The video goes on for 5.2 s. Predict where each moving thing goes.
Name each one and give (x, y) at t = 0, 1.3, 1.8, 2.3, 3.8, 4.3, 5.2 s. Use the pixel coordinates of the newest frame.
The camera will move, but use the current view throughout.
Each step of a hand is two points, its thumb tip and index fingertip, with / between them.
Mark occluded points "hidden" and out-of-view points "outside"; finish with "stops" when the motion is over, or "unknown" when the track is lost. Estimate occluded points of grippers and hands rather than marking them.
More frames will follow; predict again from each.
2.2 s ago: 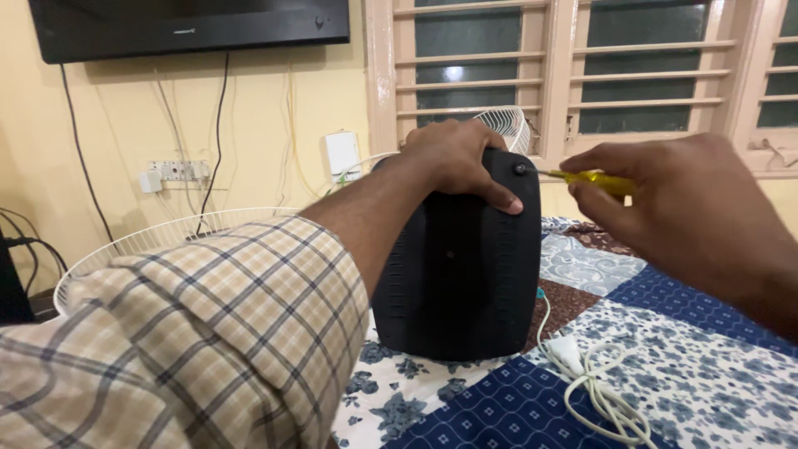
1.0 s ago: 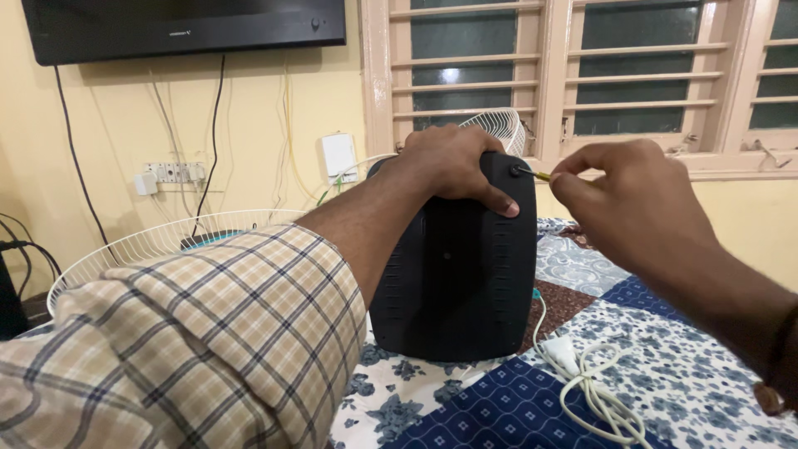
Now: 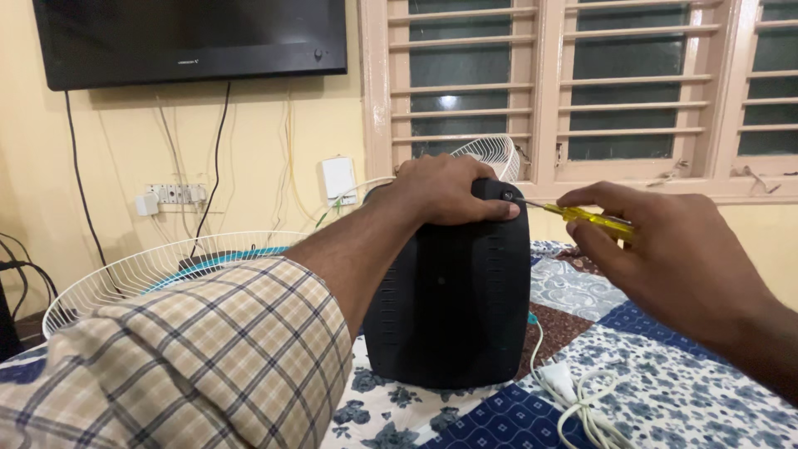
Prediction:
yellow-handled screwdriver: (579, 216) (547, 204) (565, 228) (577, 203) (560, 221) (560, 204) (575, 214)
left hand: (515, 217)/(487, 181) (517, 232)/(493, 187) stops
right hand: (583, 235)/(581, 215) (547, 199)/(551, 198) (586, 222)/(564, 233) (569, 219)/(563, 201) (560, 238)/(555, 214) (556, 210)/(553, 205) (592, 196)/(574, 213)

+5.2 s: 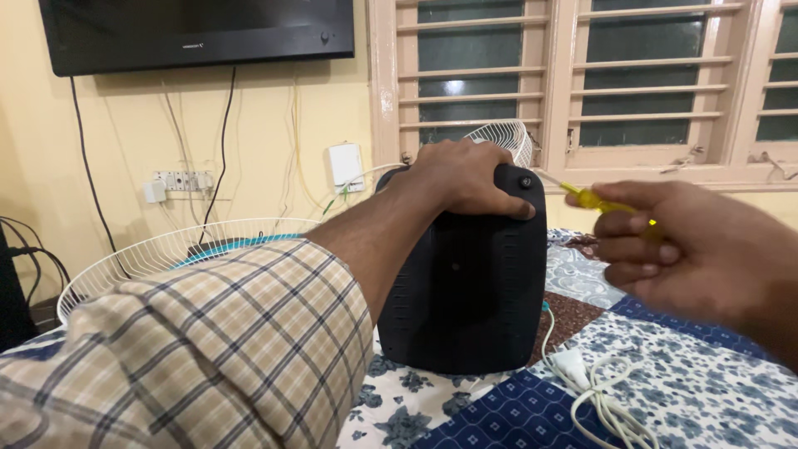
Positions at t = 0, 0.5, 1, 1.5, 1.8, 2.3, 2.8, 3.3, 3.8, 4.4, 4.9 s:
yellow-handled screwdriver: (591, 201) (638, 159) (596, 184) (590, 191) (579, 175) (573, 183) (591, 212) (620, 177) (599, 183) (586, 181) (576, 166)
left hand: (528, 222)/(504, 168) (531, 215)/(503, 175) (541, 213)/(501, 175) (542, 213)/(502, 172) (538, 212)/(498, 175) (535, 214)/(501, 171) (530, 208)/(502, 169) stops
right hand: (610, 183)/(590, 200) (646, 174)/(659, 147) (598, 199)/(604, 181) (593, 204)/(600, 186) (588, 184)/(586, 173) (586, 178)/(596, 190) (612, 202)/(603, 233) (615, 193)/(616, 168) (602, 201)/(603, 180) (593, 194)/(595, 174) (575, 176)/(592, 161)

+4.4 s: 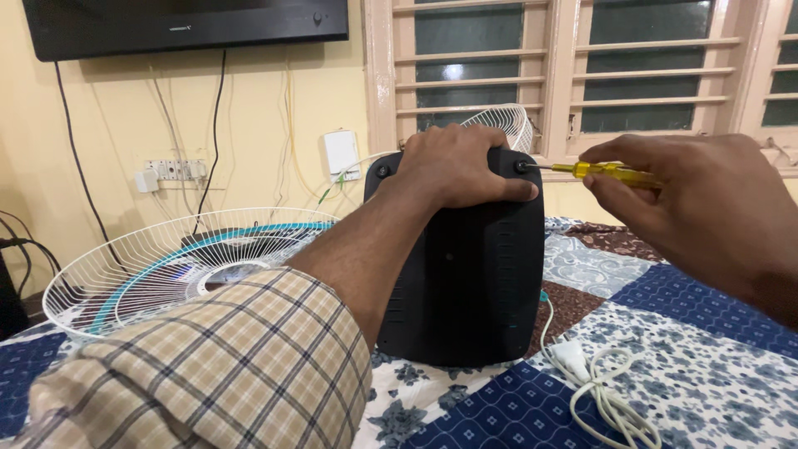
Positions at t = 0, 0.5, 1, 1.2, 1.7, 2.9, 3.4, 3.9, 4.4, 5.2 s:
yellow-handled screwdriver: (589, 171) (578, 155) (572, 185) (572, 206) (614, 159) (581, 178) (573, 181) (620, 165) (590, 172) (577, 159)
left hand: (533, 198)/(500, 161) (528, 200)/(495, 164) (529, 195)/(499, 161) (535, 195)/(502, 160) (530, 185)/(499, 152) (535, 192)/(497, 165) (521, 193)/(495, 160) (522, 198)/(500, 158) (522, 195)/(496, 161) (520, 193)/(502, 124)
right hand: (596, 184)/(598, 163) (577, 165)/(595, 149) (592, 185)/(574, 206) (591, 199)/(554, 222) (621, 193)/(614, 141) (589, 187)/(580, 175) (601, 171)/(584, 193) (633, 175)/(656, 165) (589, 191)/(607, 172) (589, 174)/(592, 161)

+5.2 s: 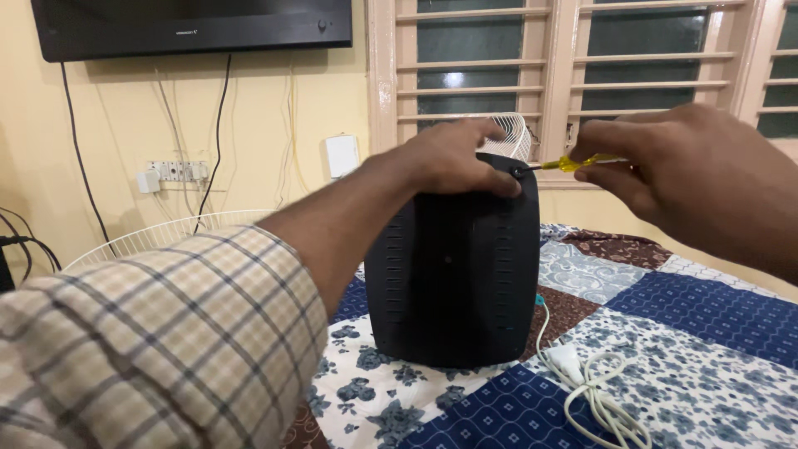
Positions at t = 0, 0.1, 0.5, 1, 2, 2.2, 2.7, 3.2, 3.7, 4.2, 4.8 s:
yellow-handled screwdriver: (572, 163) (571, 162) (573, 172) (582, 210) (576, 169) (574, 164) (571, 176) (585, 201) (589, 170) (586, 176) (583, 178)
left hand: (517, 196)/(500, 128) (505, 190)/(492, 124) (497, 193)/(502, 131) (500, 190)/(502, 150) (499, 187)/(495, 160) (504, 187)/(497, 158) (509, 190)/(507, 163) (501, 194)/(503, 163) (501, 191)/(504, 162) (484, 178)/(484, 138) (479, 177)/(477, 129)
right hand: (583, 179)/(587, 166) (590, 179)/(598, 170) (580, 158)/(600, 189) (613, 199)/(596, 217) (589, 179)/(590, 168) (581, 172)/(586, 161) (580, 167)/(598, 177) (621, 195)/(584, 216) (611, 187)/(606, 165) (605, 191)/(608, 174) (607, 195)/(603, 176)

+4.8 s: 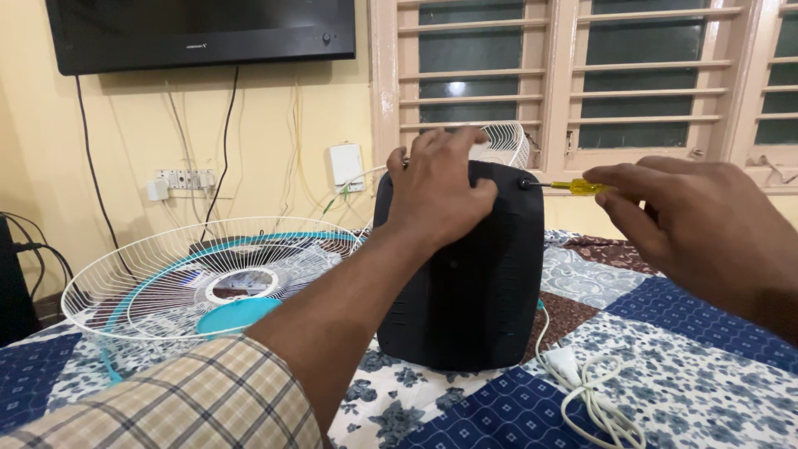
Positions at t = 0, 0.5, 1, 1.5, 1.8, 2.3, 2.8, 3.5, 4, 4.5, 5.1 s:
yellow-handled screwdriver: (583, 187) (583, 181) (578, 181) (569, 183) (581, 203) (618, 190) (595, 192) (583, 196) (583, 192) (575, 189) (565, 209)
left hand: (482, 187)/(480, 140) (478, 172)/(477, 156) (483, 186)/(473, 165) (476, 187)/(473, 165) (476, 186)/(470, 166) (464, 188)/(462, 144) (520, 225)/(514, 179) (517, 220)/(507, 180) stops
right hand: (608, 204)/(604, 185) (607, 197)/(606, 181) (602, 199)/(602, 181) (591, 175)/(621, 216) (613, 191)/(581, 215) (639, 205)/(638, 201) (602, 209)/(595, 182) (598, 209)/(584, 196) (590, 204)/(582, 188) (587, 202)/(585, 197) (585, 201)/(564, 217)

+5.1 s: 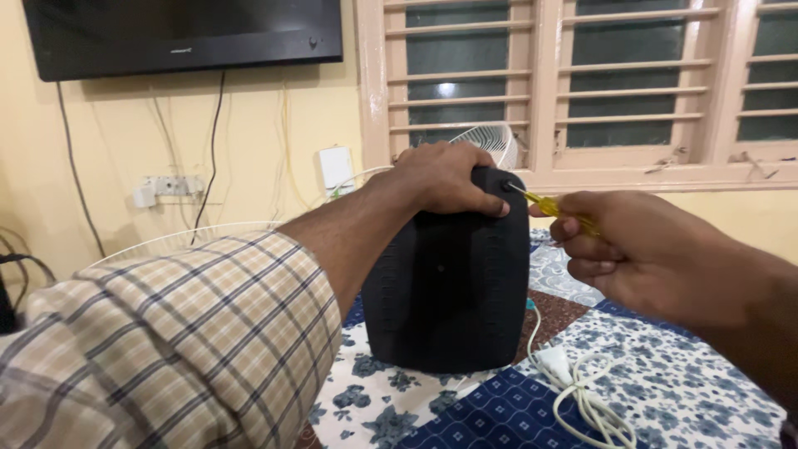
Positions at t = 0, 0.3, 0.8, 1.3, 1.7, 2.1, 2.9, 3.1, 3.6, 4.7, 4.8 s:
yellow-handled screwdriver: (550, 207) (565, 198) (560, 200) (540, 192) (550, 209) (569, 204) (571, 192) (566, 190) (563, 195) (557, 211) (556, 211)
left hand: (503, 218)/(488, 181) (506, 205)/(484, 175) (508, 205)/(486, 170) (507, 195)/(518, 167) (509, 199)/(516, 173) (509, 196)/(514, 172) (499, 206)/(511, 174) stops
right hand: (569, 198)/(549, 215) (573, 203)/(575, 198) (567, 213)/(559, 194) (554, 193)/(556, 220) (574, 204)/(542, 213) (599, 208)/(563, 212) (563, 209)/(563, 189) (563, 208)/(558, 185) (556, 209)/(550, 189) (570, 203)/(554, 215) (576, 205)/(556, 214)

